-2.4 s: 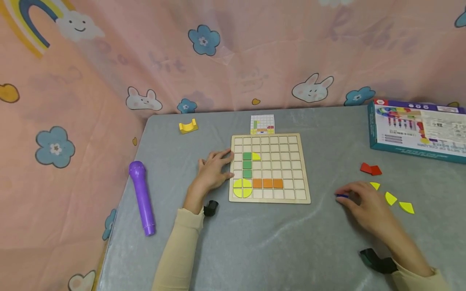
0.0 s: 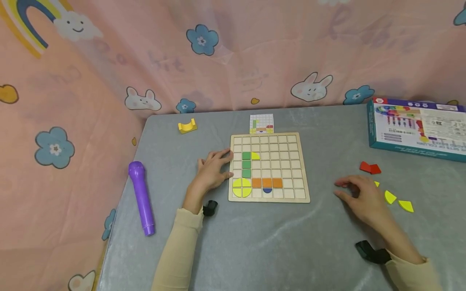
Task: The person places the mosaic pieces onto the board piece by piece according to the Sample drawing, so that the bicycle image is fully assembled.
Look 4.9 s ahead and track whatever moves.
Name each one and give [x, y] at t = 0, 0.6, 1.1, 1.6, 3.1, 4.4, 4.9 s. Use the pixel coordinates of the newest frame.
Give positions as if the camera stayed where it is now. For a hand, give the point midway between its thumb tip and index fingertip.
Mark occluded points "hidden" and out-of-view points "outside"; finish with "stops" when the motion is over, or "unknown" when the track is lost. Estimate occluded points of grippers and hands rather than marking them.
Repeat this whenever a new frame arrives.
yellow quarter-circle tile: [376, 184] [375, 185] [339, 178] [290, 180] stops
yellow quarter-circle tile: [377, 197] [377, 197] [377, 197] [377, 197] [378, 195] [297, 182] [298, 184]
right hand: [340, 188] [378, 183] [341, 177] [296, 179] [383, 195] [302, 180] [308, 181]

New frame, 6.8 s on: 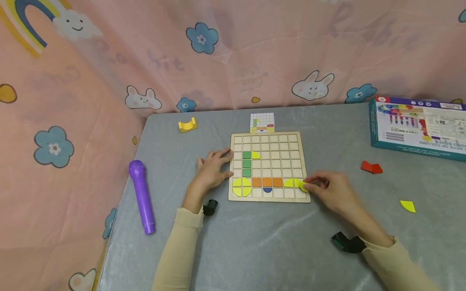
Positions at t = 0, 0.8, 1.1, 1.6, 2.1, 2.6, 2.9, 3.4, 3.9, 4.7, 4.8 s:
yellow quarter-circle tile: [303, 187] [289, 192] stops
yellow quarter-circle tile: [408, 206] [408, 206] [408, 206] [408, 206] [407, 205] [406, 203] [388, 193] [339, 177] [302, 191] stops
right hand: [310, 184] [295, 189] [298, 186] [308, 182] [381, 189] [417, 199] [397, 192] [341, 176] [308, 189] [316, 180] [327, 176]

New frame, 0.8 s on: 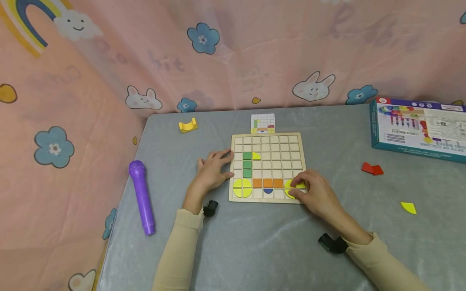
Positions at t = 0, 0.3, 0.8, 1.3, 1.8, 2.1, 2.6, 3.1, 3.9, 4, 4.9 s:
yellow quarter-circle tile: [409, 208] [409, 208] [409, 208] [408, 206] [407, 205] [389, 195] [340, 179] [302, 192] stops
right hand: [296, 190] [298, 187] [308, 183] [382, 190] [417, 201] [398, 194] [342, 177] [308, 190] [317, 181] [327, 177] [379, 171]

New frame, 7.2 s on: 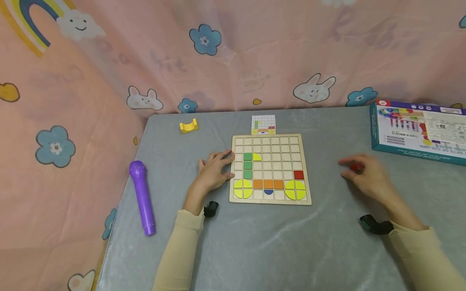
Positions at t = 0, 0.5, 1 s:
red quarter-circle tile: [356, 167] [355, 167] [334, 161]
right hand: [345, 168] [356, 165] [337, 161]

